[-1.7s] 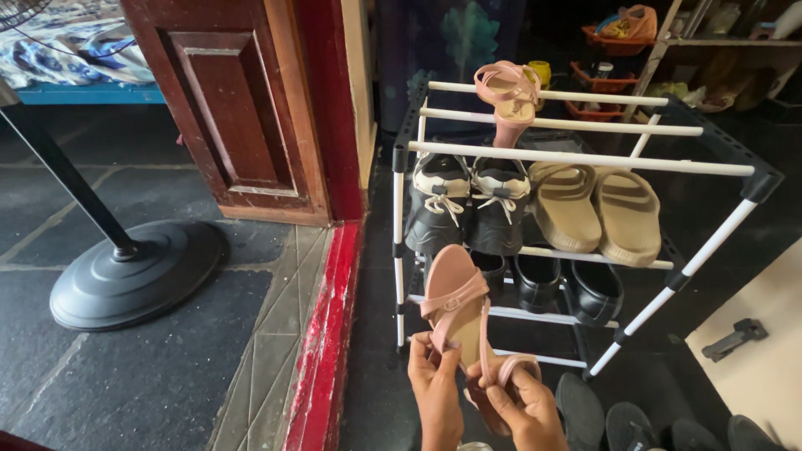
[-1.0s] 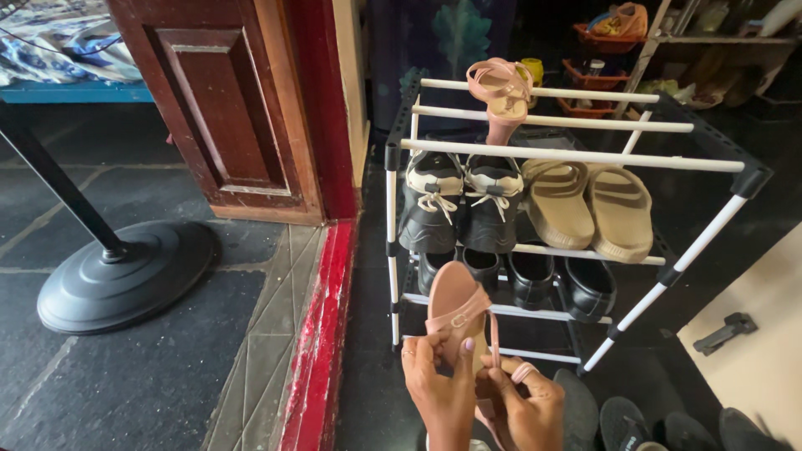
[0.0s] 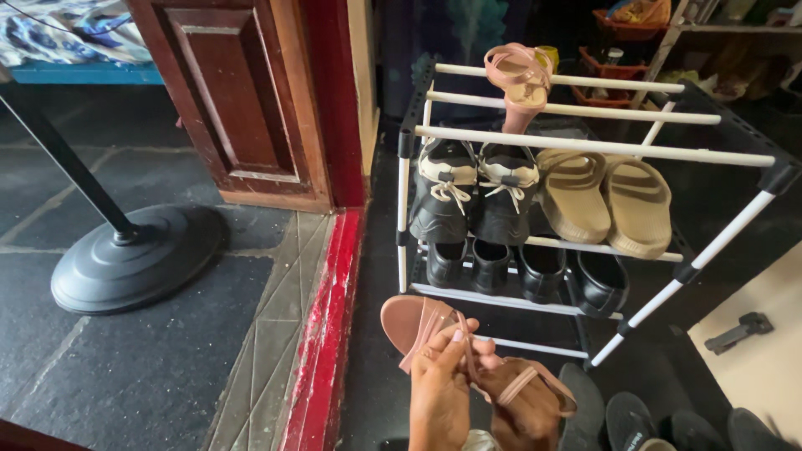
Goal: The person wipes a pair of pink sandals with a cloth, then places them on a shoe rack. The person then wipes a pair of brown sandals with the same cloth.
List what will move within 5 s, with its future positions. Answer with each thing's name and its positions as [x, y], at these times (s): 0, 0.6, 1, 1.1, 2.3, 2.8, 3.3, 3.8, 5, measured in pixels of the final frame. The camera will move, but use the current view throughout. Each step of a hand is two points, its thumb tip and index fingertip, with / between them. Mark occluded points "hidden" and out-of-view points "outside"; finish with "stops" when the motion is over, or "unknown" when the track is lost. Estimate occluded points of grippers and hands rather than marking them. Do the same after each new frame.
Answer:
pink heeled sandal: [474, 353] [480, 349] [495, 349] [504, 351] [526, 357] [537, 361] [533, 362] stops
left hand: [459, 332]/[475, 326] [454, 333]/[470, 332] [476, 346]/[487, 346] [483, 355]/[494, 347] [491, 351]/[487, 332] [489, 354]/[485, 336] [495, 355]/[493, 339] [494, 354]/[493, 340] [490, 356]/[486, 342]
right hand: [494, 387]/[478, 366] [492, 400]/[475, 372] [503, 393]/[492, 373] [518, 396]/[503, 372] [577, 374]/[595, 362] [506, 367]/[500, 345] [510, 366]/[508, 351] stops

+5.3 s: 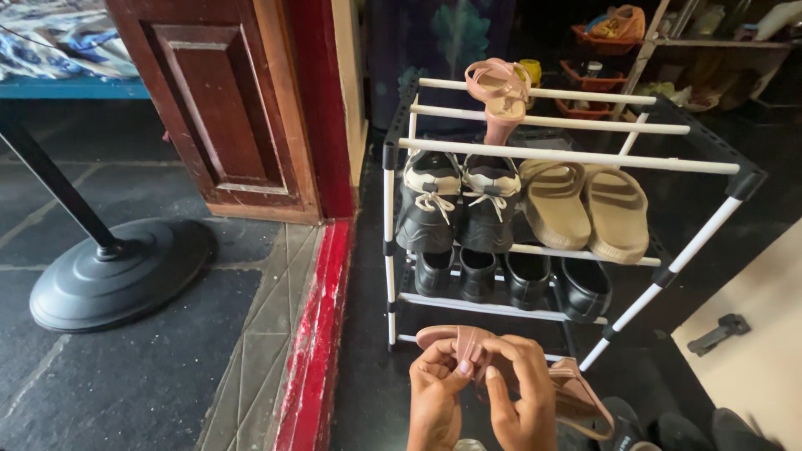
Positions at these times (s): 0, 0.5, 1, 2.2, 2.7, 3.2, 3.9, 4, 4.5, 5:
pink heeled sandal: [509, 367] [509, 370] [507, 368] [490, 367] [473, 354] [489, 360] [482, 335] [477, 333] [497, 321] [530, 318]
left hand: [473, 362]/[470, 348] [472, 362]/[469, 347] [470, 360]/[468, 346] [456, 354]/[455, 341] [449, 347]/[446, 335] [479, 352]/[476, 332] [462, 344]/[432, 311] [457, 345]/[425, 313] [472, 338]/[453, 311] [505, 332]/[496, 319]
right hand: [494, 373]/[488, 353] [491, 372]/[486, 361] [494, 372]/[486, 359] [544, 377]/[544, 359] [487, 385]/[529, 346] [485, 390]/[537, 366] [486, 394]/[533, 367] [487, 397]/[534, 366] [510, 377]/[561, 360] [533, 396]/[606, 365]

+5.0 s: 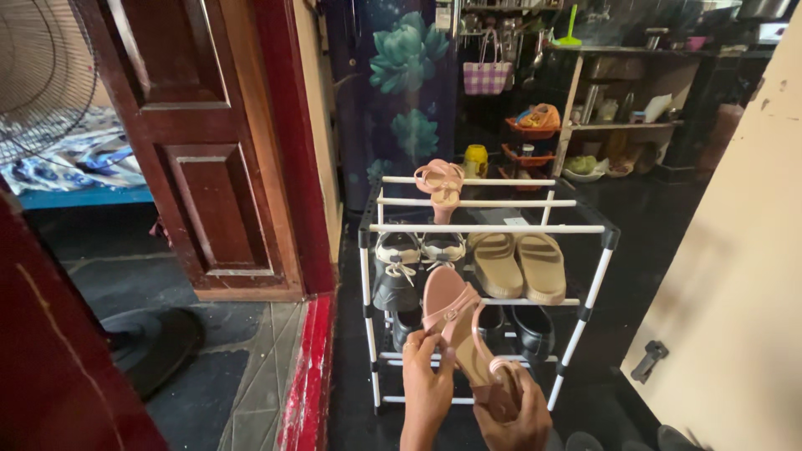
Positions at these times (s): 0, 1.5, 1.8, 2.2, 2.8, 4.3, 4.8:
pink heeled sandal: [466, 338] [424, 319] [418, 227] [379, 203] [377, 213] stops
left hand: [450, 349]/[444, 341] [382, 300]/[383, 289] [375, 294]/[370, 278] [369, 297]/[364, 282] [375, 298]/[366, 282] stops
right hand: [477, 396]/[516, 362] [436, 373]/[457, 345] [414, 275]/[440, 247] [367, 219]/[382, 207] [368, 242]/[383, 199] [425, 207]/[433, 211] [417, 229]/[427, 209]

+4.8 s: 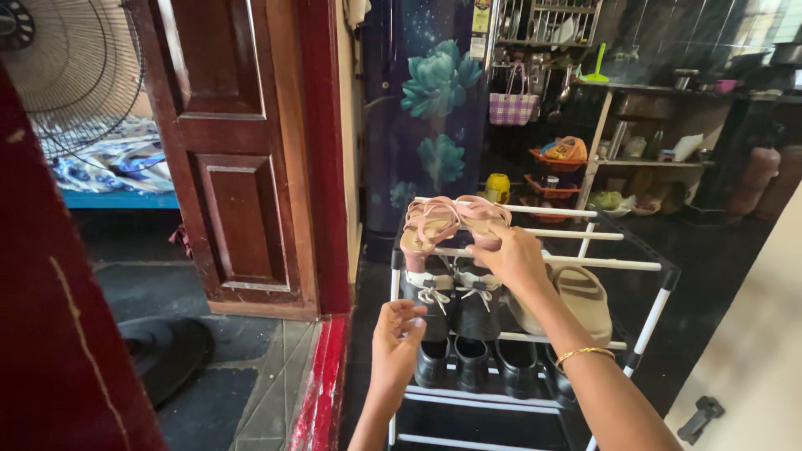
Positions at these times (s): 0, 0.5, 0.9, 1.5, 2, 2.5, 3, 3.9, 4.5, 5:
brown two-buckle sandal: hidden hidden hidden hidden hidden hidden hidden outside outside [511, 445]
left hand: [421, 323]/[414, 305] [416, 322]/[409, 304] [418, 325]/[411, 307] [418, 321]/[409, 305] [416, 323]/[409, 307] [425, 328]/[418, 312] [427, 328]/[419, 311] [426, 341]/[422, 327] [447, 352]/[443, 339] [488, 421]/[486, 430]
right hand: [468, 250]/[479, 230] [468, 270]/[503, 225] [410, 272]/[396, 244] [434, 272]/[423, 247] [445, 295]/[439, 268] [494, 289]/[512, 269] [500, 308]/[519, 292] outside outside [567, 447]/[567, 440]

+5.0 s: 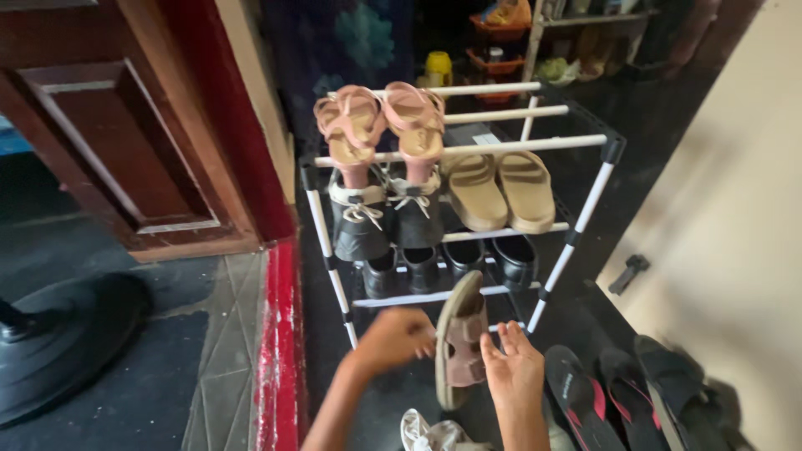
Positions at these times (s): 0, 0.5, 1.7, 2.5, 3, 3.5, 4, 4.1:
brown two-buckle sandal: [461, 341] [465, 289] [409, 278] [439, 302] [440, 308] [439, 301] [453, 295] [466, 298]
white cloth: [436, 433] [436, 433] hidden [487, 331] [486, 294] [495, 323] [491, 311] [519, 296]
left hand: [433, 332]/[432, 339] [473, 370]/[468, 339] [348, 303]/[382, 276] [364, 332]/[421, 299] [362, 335]/[418, 299] [372, 323]/[425, 290] [387, 318]/[436, 286] [396, 311]/[448, 283]
right hand: [513, 333]/[513, 326] [518, 298]/[501, 293] [467, 383]/[479, 378] [475, 331]/[500, 307] [484, 299]/[497, 259] [491, 322]/[503, 293] [484, 312]/[496, 280] [504, 303]/[523, 266]

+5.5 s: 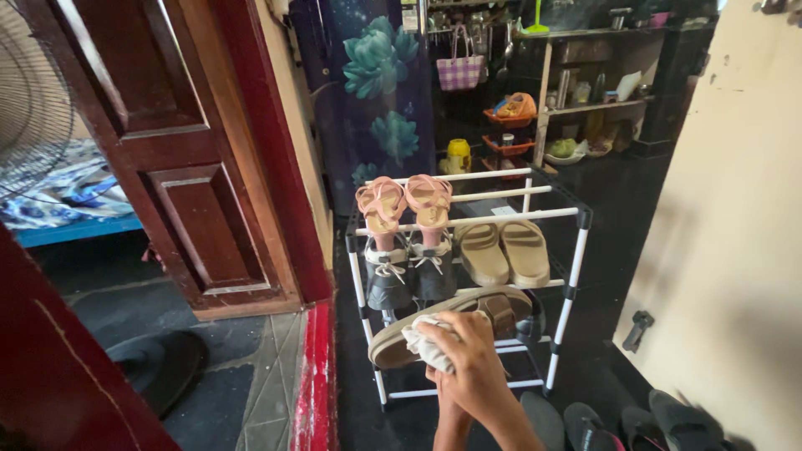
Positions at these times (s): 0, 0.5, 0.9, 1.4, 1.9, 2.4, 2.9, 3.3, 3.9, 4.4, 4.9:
brown two-buckle sandal: [459, 323] [462, 326] [451, 321] [449, 324] [454, 326] [464, 328] [448, 323] [445, 320] [434, 315] [452, 316] [468, 321]
white cloth: [430, 343] [445, 335] [553, 302] [496, 307] [498, 314] [503, 348] [492, 306] [512, 310] [529, 306] [485, 322] [497, 316]
left hand: [485, 366]/[472, 341] [488, 366]/[483, 348] [464, 352]/[462, 332] [471, 352]/[471, 337] [472, 357]/[473, 344] [478, 365]/[484, 350] [460, 350]/[461, 332] [454, 346]/[453, 325] [430, 340]/[416, 315] [433, 342]/[427, 325] [450, 344]/[446, 323]
right hand: [440, 355]/[428, 322] [459, 347]/[450, 311] [553, 300]/[567, 282] [506, 325]/[508, 292] [506, 323]/[501, 292] [524, 354]/[493, 327] [508, 323]/[501, 288] [527, 318]/[519, 293] [525, 310]/[549, 297] [490, 337]/[499, 315] [506, 324]/[508, 299]

